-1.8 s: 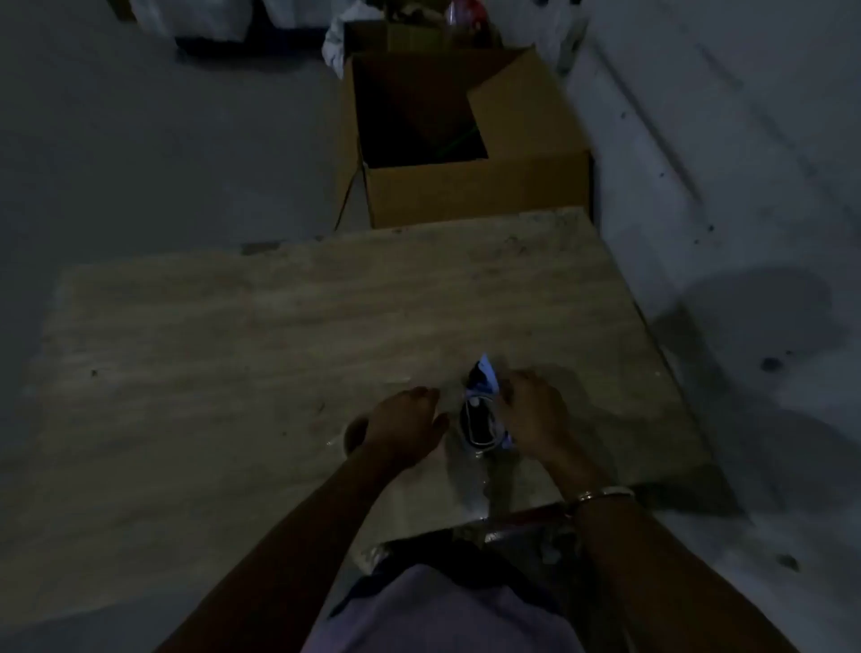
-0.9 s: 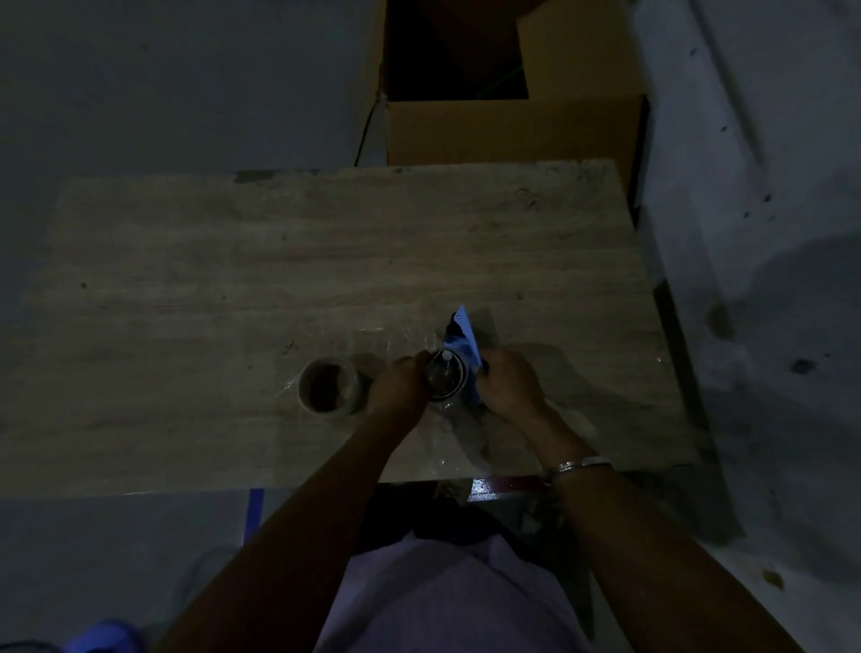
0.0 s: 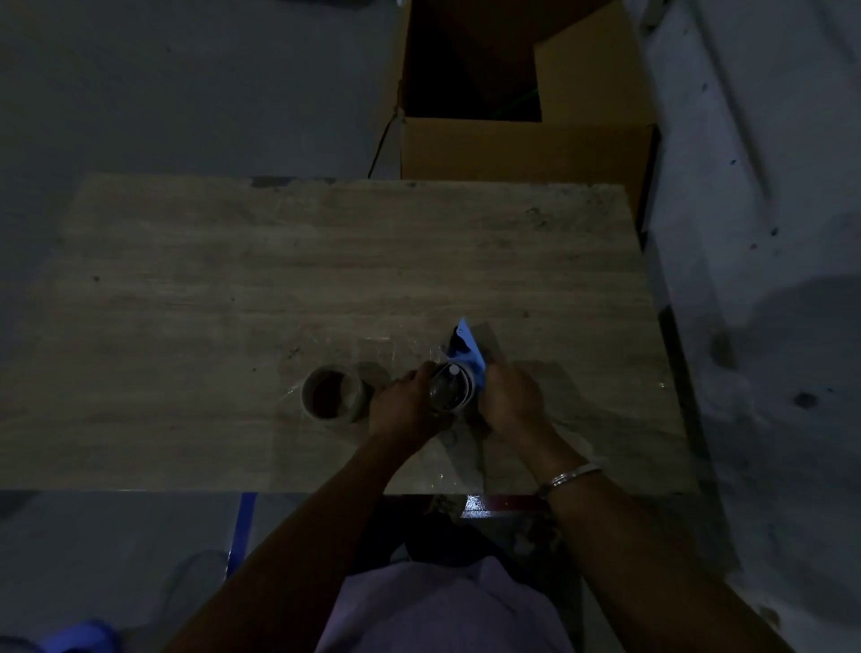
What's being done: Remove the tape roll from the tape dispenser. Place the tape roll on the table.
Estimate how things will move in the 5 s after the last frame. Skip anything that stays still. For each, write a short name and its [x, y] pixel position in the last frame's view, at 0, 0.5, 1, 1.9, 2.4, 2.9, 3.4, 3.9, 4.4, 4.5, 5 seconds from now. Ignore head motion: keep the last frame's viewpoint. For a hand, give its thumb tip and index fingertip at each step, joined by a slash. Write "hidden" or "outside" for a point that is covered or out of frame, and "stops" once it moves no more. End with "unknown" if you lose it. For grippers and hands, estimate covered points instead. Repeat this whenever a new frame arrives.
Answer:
blue tape dispenser: [464, 364] [465, 352] [453, 361] [443, 372] stops
thin, nearly empty tape roll: [451, 386] [454, 375] [444, 381] [433, 325] [405, 303] [342, 294] [224, 279] [125, 292] [68, 315] stops
left hand: [453, 418]/[435, 362] [467, 408]/[443, 352] [437, 380]/[418, 350] [418, 322]/[409, 325] [388, 290]/[380, 284] [287, 268]/[314, 298] [107, 288]/[119, 299] outside outside outside outside
right hand: [491, 384]/[489, 385] [476, 354]/[480, 362] [462, 369]/[461, 369] [427, 336]/[461, 294] [394, 326]/[429, 257] [348, 274]/[350, 265] [214, 263]/[217, 261] [102, 280]/[103, 272] [42, 303]/[43, 292] [46, 304]/[45, 294] [37, 302]/[59, 295]

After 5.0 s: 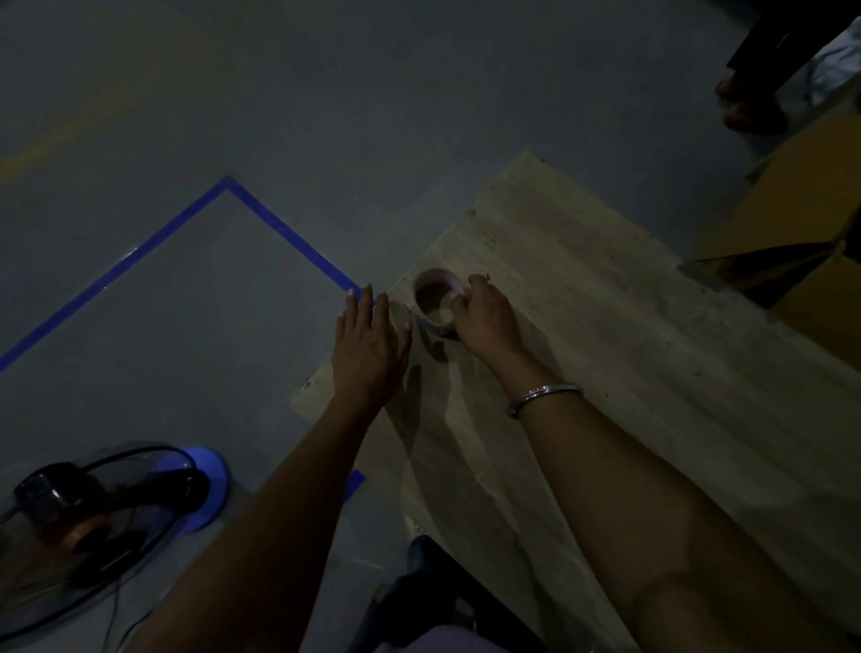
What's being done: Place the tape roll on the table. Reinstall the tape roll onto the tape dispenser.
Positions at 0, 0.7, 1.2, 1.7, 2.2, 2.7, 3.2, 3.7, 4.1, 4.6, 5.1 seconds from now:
left hand: [408, 321]/[379, 293] [532, 383]/[503, 334] [721, 532]/[693, 460] outside/[835, 602] outside outside outside outside outside outside outside
right hand: [459, 294]/[468, 288] [584, 384]/[589, 356] [770, 542]/[784, 507] outside outside outside outside outside outside outside outside

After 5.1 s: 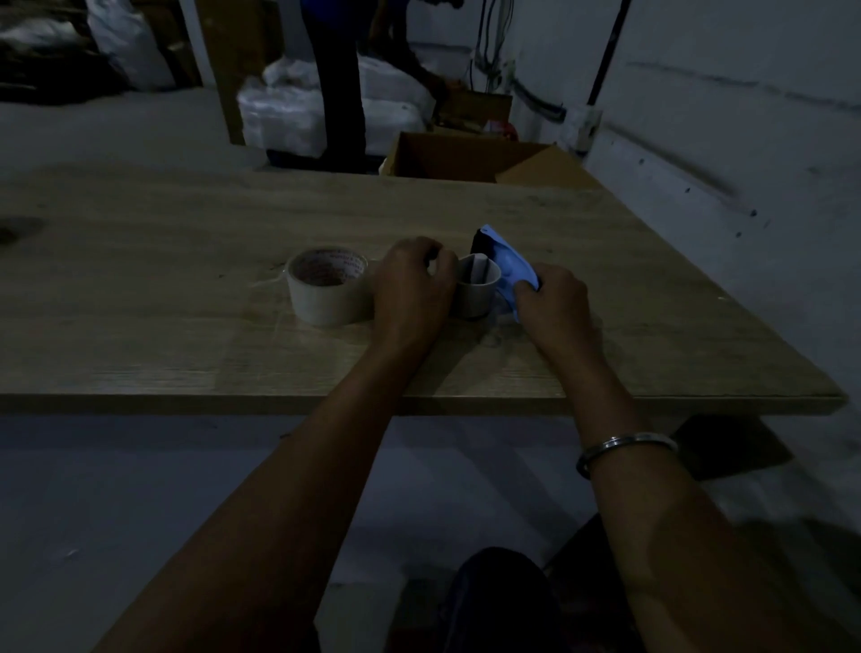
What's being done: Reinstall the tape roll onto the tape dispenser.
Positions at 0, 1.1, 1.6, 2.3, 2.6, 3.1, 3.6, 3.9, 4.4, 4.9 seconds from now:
blue tape dispenser: [495, 272] [508, 250] [506, 301] [501, 282] [501, 284] [503, 272] stops
thick clear tape roll: [330, 285] [452, 241] [478, 252] [470, 277] [472, 287] [467, 287] [466, 286] [470, 287] [476, 284] [480, 284]
left hand: [446, 250]/[448, 255] [433, 291]/[451, 269] [424, 234]/[436, 259] [438, 243]/[451, 269] [436, 253]/[446, 265] [411, 272]/[439, 273] [417, 285]/[430, 267] [424, 288]/[433, 273] [447, 288]/[443, 270] [458, 291]/[447, 275]
right hand: [523, 279]/[514, 294] [480, 230]/[480, 225] [515, 228]/[531, 262] [489, 242]/[498, 248] [501, 240]/[499, 248] [548, 275]/[538, 300] [539, 288]/[527, 295] [544, 290]/[523, 298] [537, 291]/[519, 304] [533, 285]/[517, 301]

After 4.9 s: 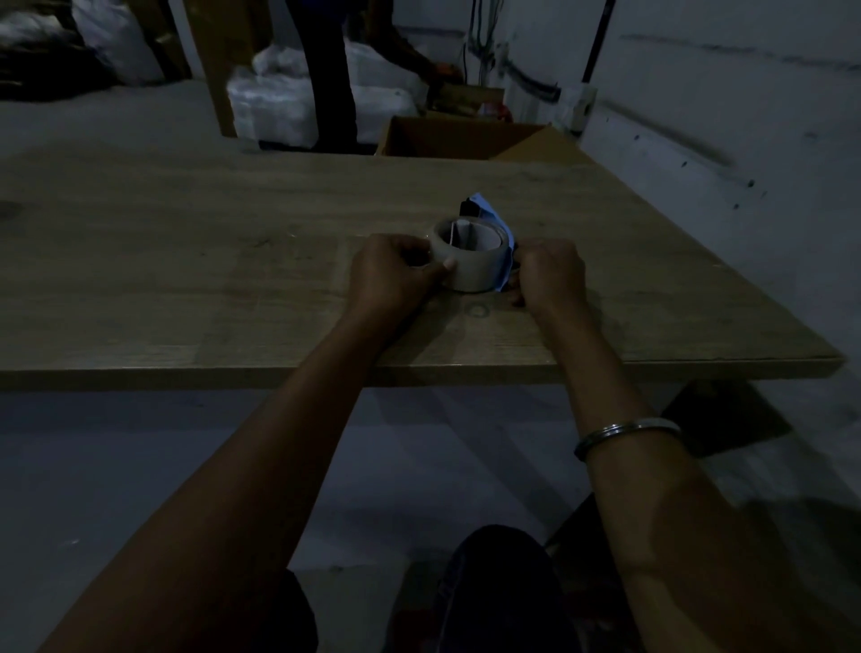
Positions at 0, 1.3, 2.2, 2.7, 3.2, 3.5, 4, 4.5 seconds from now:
blue tape dispenser: [492, 238] [466, 223] [458, 231] [455, 235] stops
thick clear tape roll: [468, 254] [478, 251] [484, 261] stops
left hand: [444, 259]/[433, 245] [451, 268]/[446, 264] [454, 271]/[450, 278] [449, 266]/[452, 264] [480, 279]/[468, 275] [462, 275]/[463, 276] [445, 277]/[446, 279] [440, 264]/[443, 265]
right hand: [522, 253]/[505, 271] [466, 265]/[478, 272] [486, 259]/[487, 247] [486, 256]/[483, 240] [494, 251]/[483, 244] [491, 251]/[486, 242] [499, 249]/[487, 243] [506, 245]/[497, 234]

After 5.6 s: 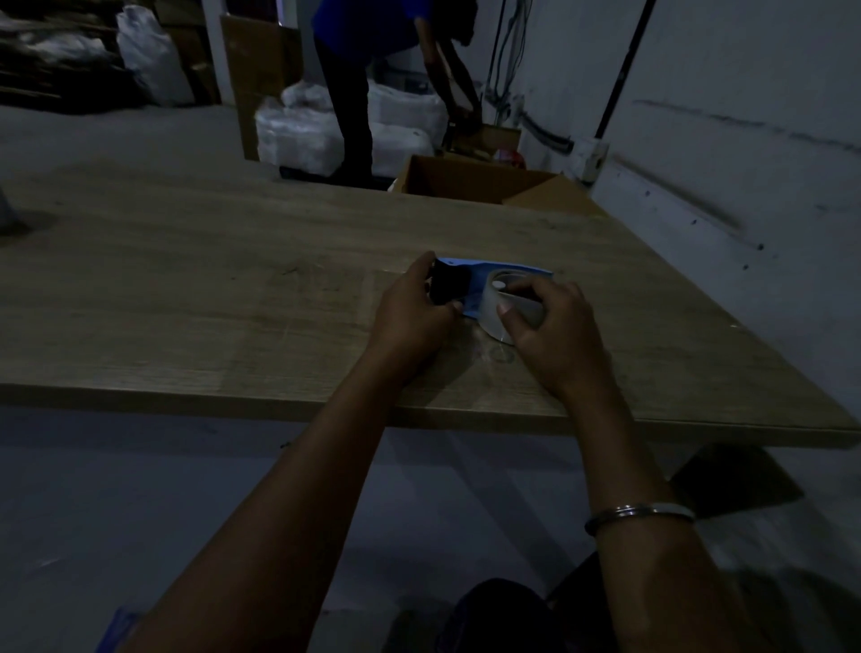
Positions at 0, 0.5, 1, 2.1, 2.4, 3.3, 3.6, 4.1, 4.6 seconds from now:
left hand: [455, 304]/[432, 251] [462, 310]/[467, 298] [486, 330]/[491, 313] [466, 304]/[459, 296] [469, 303]/[467, 300] [450, 301]/[455, 298] [446, 298]/[453, 292] [434, 293]/[441, 288] [426, 298]/[436, 282]
right hand: [502, 304]/[507, 286] [511, 301]/[509, 288] [524, 300]/[516, 286] [517, 296]/[514, 288] [523, 291]/[521, 291] [510, 293]/[525, 294] [514, 290]/[520, 298] [513, 294]/[516, 291] [488, 302]/[510, 286]

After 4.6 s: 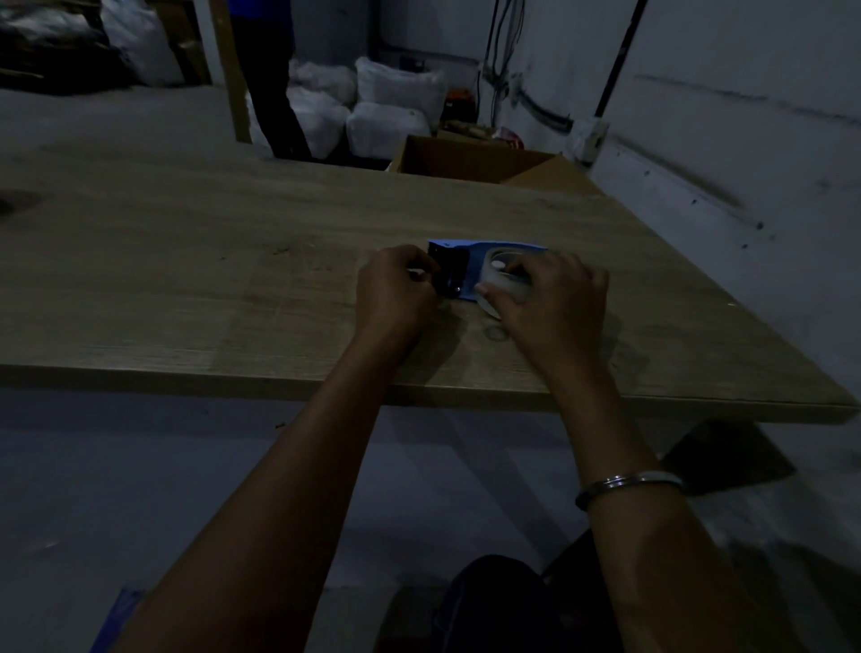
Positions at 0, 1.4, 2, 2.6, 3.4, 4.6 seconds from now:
left hand: [420, 277]/[431, 261] [432, 286]/[450, 280] [416, 277]/[435, 263] [399, 279]/[419, 257] [418, 243]/[443, 253] [421, 254]/[425, 254]
right hand: [482, 280]/[505, 264] [508, 283]/[499, 257] [489, 283]/[510, 274] [517, 281]/[511, 264] [496, 277]/[505, 258] [505, 285]/[504, 257]

